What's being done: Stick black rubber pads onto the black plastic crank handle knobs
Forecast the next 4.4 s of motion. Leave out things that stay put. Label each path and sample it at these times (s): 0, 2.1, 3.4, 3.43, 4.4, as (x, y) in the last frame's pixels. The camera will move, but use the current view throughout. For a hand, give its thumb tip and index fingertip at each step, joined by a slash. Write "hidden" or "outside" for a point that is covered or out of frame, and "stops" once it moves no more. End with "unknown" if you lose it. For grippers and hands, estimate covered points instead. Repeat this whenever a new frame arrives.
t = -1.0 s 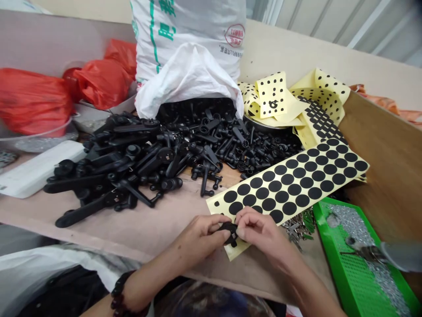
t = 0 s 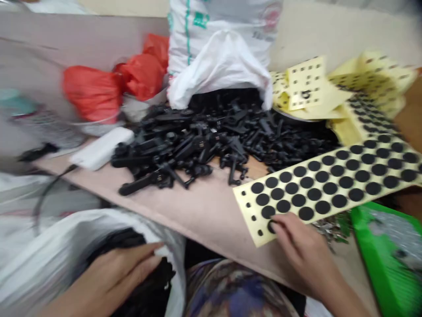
yellow sheet of black pads: (326, 183) (311, 186) stops
black plastic crank handle: hidden (235, 158) (255, 215) stops
round black rubber pad: (273, 226) (272, 230) (270, 212) (270, 212) (265, 213)
left hand: (158, 261)/(166, 250) (234, 163)/(234, 154) (252, 224)/(264, 206) (252, 224)/(264, 206) (258, 208)/(261, 205)
right hand: (274, 231)/(268, 227) (284, 233)/(283, 239) (279, 212)/(284, 220) (279, 212)/(284, 220) (275, 213)/(279, 219)

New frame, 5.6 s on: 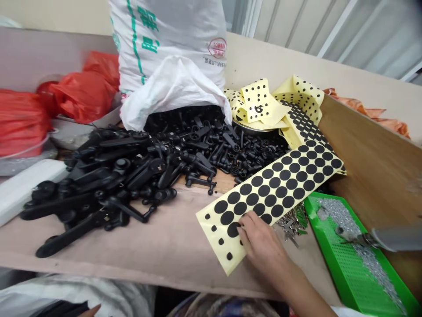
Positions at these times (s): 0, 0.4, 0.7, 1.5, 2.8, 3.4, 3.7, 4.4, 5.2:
yellow sheet of black pads: (273, 191) (273, 191) (273, 191) (259, 192) stops
black plastic crank handle: (162, 195) (162, 195) (163, 195) (171, 200) (206, 231) (212, 232) (216, 236) (215, 237) (213, 237)
round black rubber pad: (233, 230) (233, 230) (233, 230) (232, 235) (237, 234) (229, 232) (226, 233) (224, 234) (221, 235)
right hand: (241, 231)/(235, 236) (248, 231)/(238, 229) (244, 225)/(238, 229) (246, 241)/(236, 243) (247, 237)/(249, 242) (239, 235)/(243, 240) (237, 235)/(241, 239) (234, 234)/(239, 239) (228, 236)/(233, 242)

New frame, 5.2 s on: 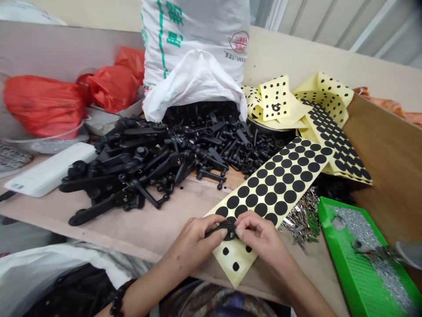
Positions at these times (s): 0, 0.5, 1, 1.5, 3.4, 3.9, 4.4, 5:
round black rubber pad: (228, 224) (228, 224) (228, 224) (228, 224) (244, 233) (229, 234) stops
left hand: (225, 231)/(228, 226) (217, 235)/(221, 226) unknown
right hand: (235, 232)/(239, 238) (243, 222)/(235, 226) (198, 284)/(187, 266) (238, 223)/(229, 226) (249, 244)/(250, 251) (241, 241)/(245, 250) (240, 244)/(245, 250) (238, 239)/(243, 248)

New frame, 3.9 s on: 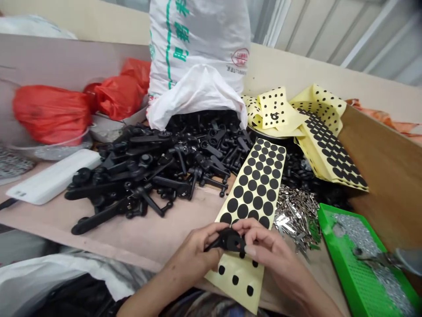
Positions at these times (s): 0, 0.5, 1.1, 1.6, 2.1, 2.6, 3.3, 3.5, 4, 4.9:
black plastic crank handle: (219, 241) (222, 240) (224, 241) (223, 246) (224, 248) (220, 248) (220, 249) (218, 245) (214, 247) (196, 265)
round black rubber pad: (235, 241) (235, 239) (234, 241) (233, 246) (232, 247) (228, 246) (227, 248) (226, 245) (223, 243) (205, 244)
left hand: (225, 255)/(234, 231) (224, 252)/(234, 229) (224, 253)/(235, 229) (215, 259)/(235, 238) (224, 240)/(237, 249) (221, 239)/(232, 248) (225, 243)/(232, 249) (224, 244)/(229, 241) (221, 248)/(224, 239) (206, 245)/(210, 231)
right hand: (247, 248)/(251, 257) (247, 252)/(251, 257) (244, 247)/(248, 255) (242, 247)/(248, 255) (241, 249)/(247, 256) (236, 249)/(243, 254) (233, 250)/(241, 256) (232, 246)/(240, 254) (227, 247)/(235, 252) (210, 255)/(210, 260)

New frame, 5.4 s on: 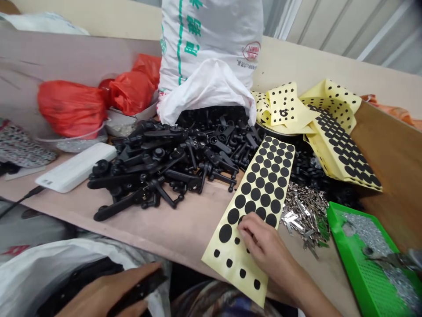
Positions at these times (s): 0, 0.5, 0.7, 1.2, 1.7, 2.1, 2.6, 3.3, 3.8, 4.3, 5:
black plastic crank handle: hidden hidden hidden hidden (165, 204) (167, 209) (203, 234) (224, 233) (228, 242) stops
round black rubber pad: (226, 233) (226, 233) (226, 233) (226, 233) (225, 238) (235, 256) (253, 229) (248, 238) (244, 237) (240, 240) (238, 240)
right hand: (242, 229)/(237, 238) (233, 228)/(231, 228) (231, 229)/(231, 231) (235, 228)/(231, 236) (235, 243)/(232, 254) (243, 254)/(243, 263) (256, 228)/(261, 235) (261, 243)/(262, 245) (254, 241)/(258, 244) (251, 242)/(256, 248) (247, 240)/(254, 245)

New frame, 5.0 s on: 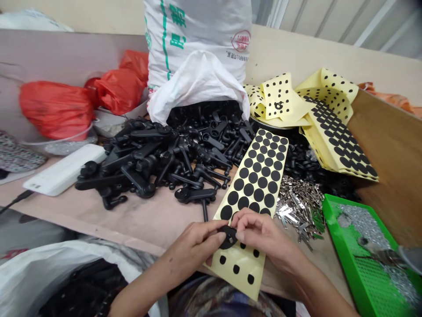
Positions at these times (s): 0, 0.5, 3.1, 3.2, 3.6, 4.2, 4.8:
black plastic crank handle: (220, 240) (217, 241) (238, 248) (240, 246) (236, 236) (230, 236) (233, 224)
round black rubber pad: (228, 237) (227, 237) (244, 235) (241, 228) (224, 229) hidden hidden
left hand: (227, 234)/(234, 228) (225, 245)/(230, 234) (244, 238)/(239, 223) (242, 235)/(237, 219) (216, 220)/(223, 217) (223, 223)/(228, 219) (228, 224)/(232, 212)

